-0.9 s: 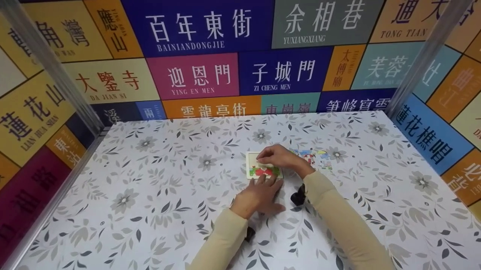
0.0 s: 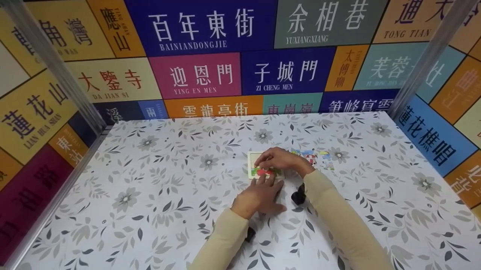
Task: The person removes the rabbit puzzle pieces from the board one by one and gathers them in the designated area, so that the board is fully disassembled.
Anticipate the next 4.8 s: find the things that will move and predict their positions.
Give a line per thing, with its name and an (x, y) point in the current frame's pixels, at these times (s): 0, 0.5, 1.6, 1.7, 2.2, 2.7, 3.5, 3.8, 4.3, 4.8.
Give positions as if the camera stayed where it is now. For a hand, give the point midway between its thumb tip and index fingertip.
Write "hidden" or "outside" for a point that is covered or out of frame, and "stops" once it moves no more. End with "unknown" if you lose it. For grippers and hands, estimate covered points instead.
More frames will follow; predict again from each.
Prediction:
green puzzle piece with red marks: (254, 171) (255, 171) (294, 163) (298, 163) (302, 176) stops
right hand: (263, 162) (262, 161) (299, 152) (303, 152) (306, 166) (304, 167) (284, 158) (271, 157) (273, 164) (274, 165)

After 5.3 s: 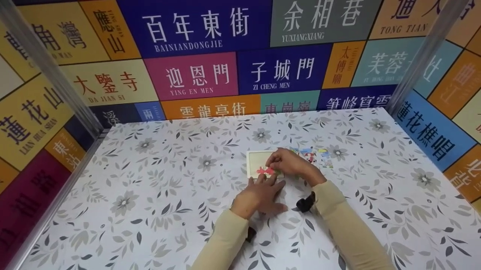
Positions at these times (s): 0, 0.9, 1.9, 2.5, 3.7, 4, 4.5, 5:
red puzzle piece: (265, 171) (265, 171) (290, 161) (311, 173) stops
right hand: (274, 162) (272, 164) (298, 154) (320, 165) (292, 155) (283, 159) (280, 165) (280, 162)

